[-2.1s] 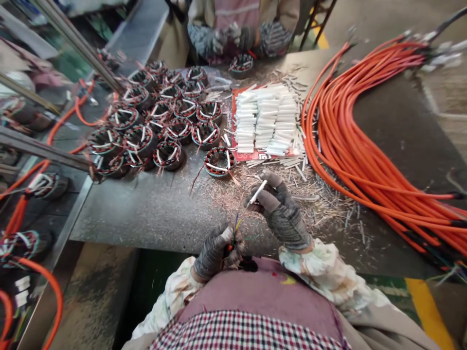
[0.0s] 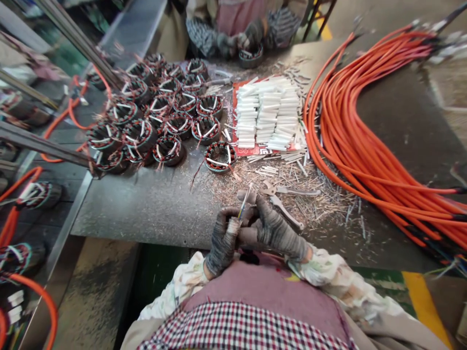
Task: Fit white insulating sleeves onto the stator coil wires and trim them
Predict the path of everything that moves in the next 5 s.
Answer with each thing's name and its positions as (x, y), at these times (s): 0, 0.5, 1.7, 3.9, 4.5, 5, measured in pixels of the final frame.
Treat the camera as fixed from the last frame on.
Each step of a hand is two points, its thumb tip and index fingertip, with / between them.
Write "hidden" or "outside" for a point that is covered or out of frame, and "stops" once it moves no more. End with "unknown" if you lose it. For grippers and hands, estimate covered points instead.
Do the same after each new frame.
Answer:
orange cable with stripped leads: (236, 226) (245, 238) (242, 241) (228, 231) (231, 236) (217, 231)
white insulating sleeve: (243, 206) (257, 233) (251, 241) hidden hidden hidden
white insulating sleeve: hidden (276, 180) (271, 193) hidden hidden hidden
white insulating sleeve: hidden hidden hidden (294, 135) (263, 175) (219, 209)
left hand: (239, 214)/(237, 217) (248, 224)/(242, 233) (245, 226)/(238, 237) (233, 215)/(230, 224) (236, 222)/(228, 228) (215, 213)/(226, 214)

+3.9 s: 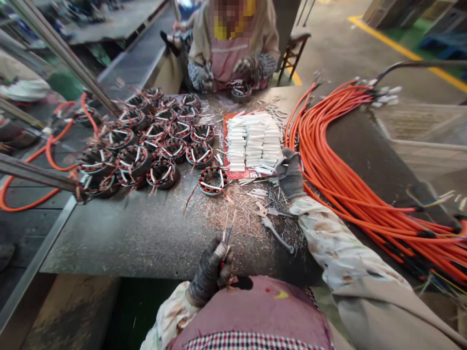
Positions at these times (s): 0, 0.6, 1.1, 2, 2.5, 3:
stator coil with red windings: (213, 181) (213, 181) (213, 181) (200, 240) (198, 247) (195, 245)
orange cable with stripped leads: (223, 259) (227, 265) (213, 259) (134, 322) (191, 266) (217, 255)
white insulating sleeve: (279, 162) (255, 201) (214, 236) hidden hidden hidden
left hand: (228, 241)/(225, 250) (232, 249)/(223, 255) (211, 240)/(221, 240) (128, 284)/(135, 284) (198, 254)/(197, 254) (225, 247)/(225, 250)
right hand: (275, 163)/(280, 150) (254, 201)/(260, 184) (224, 245)/(221, 209) (204, 242)/(196, 247) (222, 263)/(215, 255) unknown

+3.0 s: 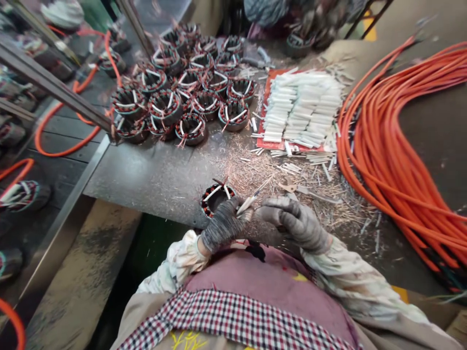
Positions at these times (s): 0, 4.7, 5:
orange cable with stripped leads: (238, 214) (229, 227) (226, 223)
left hand: (247, 209)/(247, 211) (226, 213)/(224, 213) (232, 220)/(228, 223)

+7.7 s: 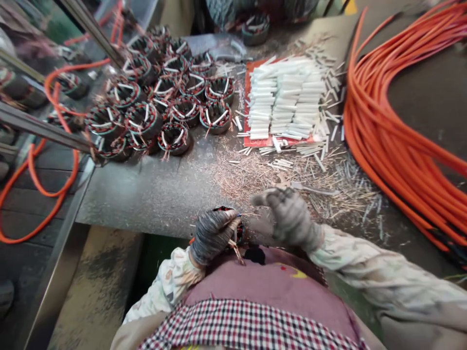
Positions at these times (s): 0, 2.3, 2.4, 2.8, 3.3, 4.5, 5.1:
stator coil with red windings: (225, 218) (225, 218) (225, 218) (226, 215) (229, 216) (224, 222) (235, 223)
orange cable with stripped leads: (229, 239) (211, 240) stops
metal cutting pliers: (298, 188) (280, 212) (280, 212) (286, 213) (296, 210) (285, 205) (297, 207)
right hand: (269, 207)/(270, 218) (277, 223)/(281, 203) (277, 224)/(281, 204) (280, 226)/(287, 203) (286, 222)/(289, 202) (273, 216)/(275, 194) (275, 219)/(279, 192)

